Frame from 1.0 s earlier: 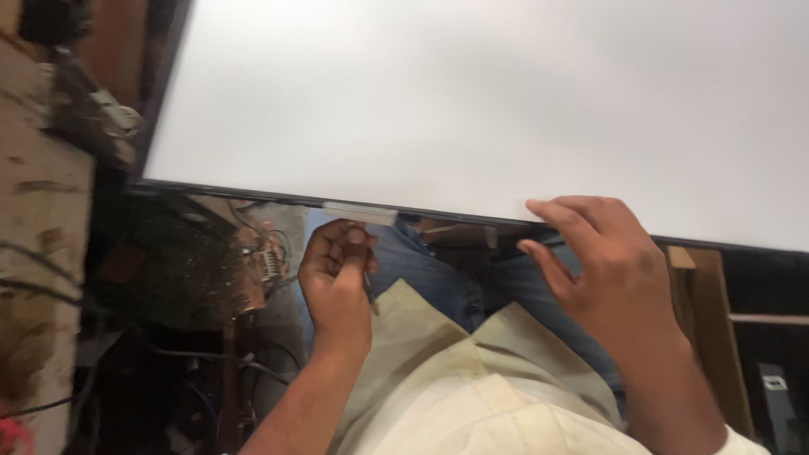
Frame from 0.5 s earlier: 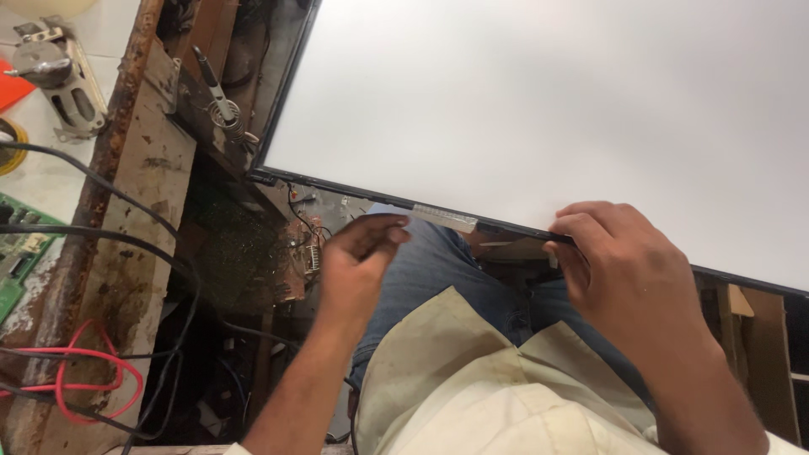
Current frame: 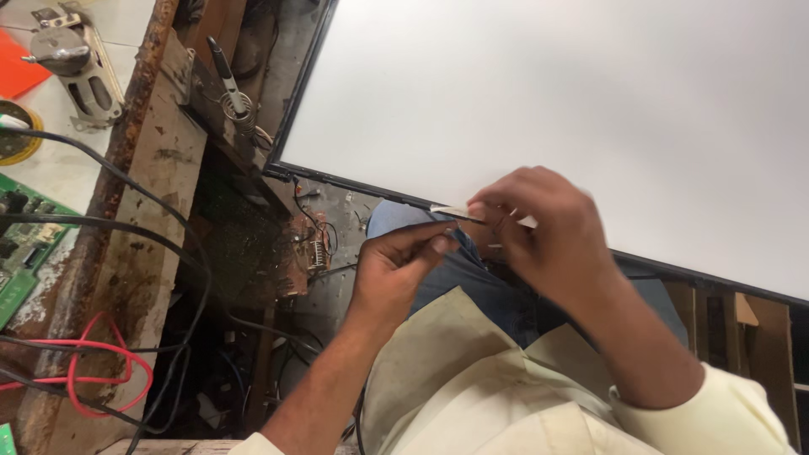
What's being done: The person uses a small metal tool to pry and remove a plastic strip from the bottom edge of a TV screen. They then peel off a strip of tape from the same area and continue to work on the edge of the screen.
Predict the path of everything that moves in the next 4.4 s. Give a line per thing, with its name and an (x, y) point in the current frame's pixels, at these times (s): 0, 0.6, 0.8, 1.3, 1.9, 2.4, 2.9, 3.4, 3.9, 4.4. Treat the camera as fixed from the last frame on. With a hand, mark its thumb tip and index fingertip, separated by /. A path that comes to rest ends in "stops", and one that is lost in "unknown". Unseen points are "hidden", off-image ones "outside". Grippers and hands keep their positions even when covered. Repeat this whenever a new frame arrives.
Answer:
left hand: (441, 243)/(449, 225) (480, 224)/(486, 212) (476, 223)/(481, 212) (461, 223)/(468, 213) (382, 210)/(387, 200) (385, 198)/(381, 188) (332, 199)/(329, 185) (320, 185)/(312, 175) (316, 182)/(314, 176) (287, 138)/(286, 125)
right hand: (484, 205)/(475, 199) (481, 187)/(486, 183) (481, 188)/(486, 181) (497, 192)/(490, 168) (530, 233)/(545, 220) (530, 236)/(545, 222) (541, 238)/(555, 226) (544, 244)/(560, 228) (552, 235)/(562, 223) (552, 245)/(564, 228)

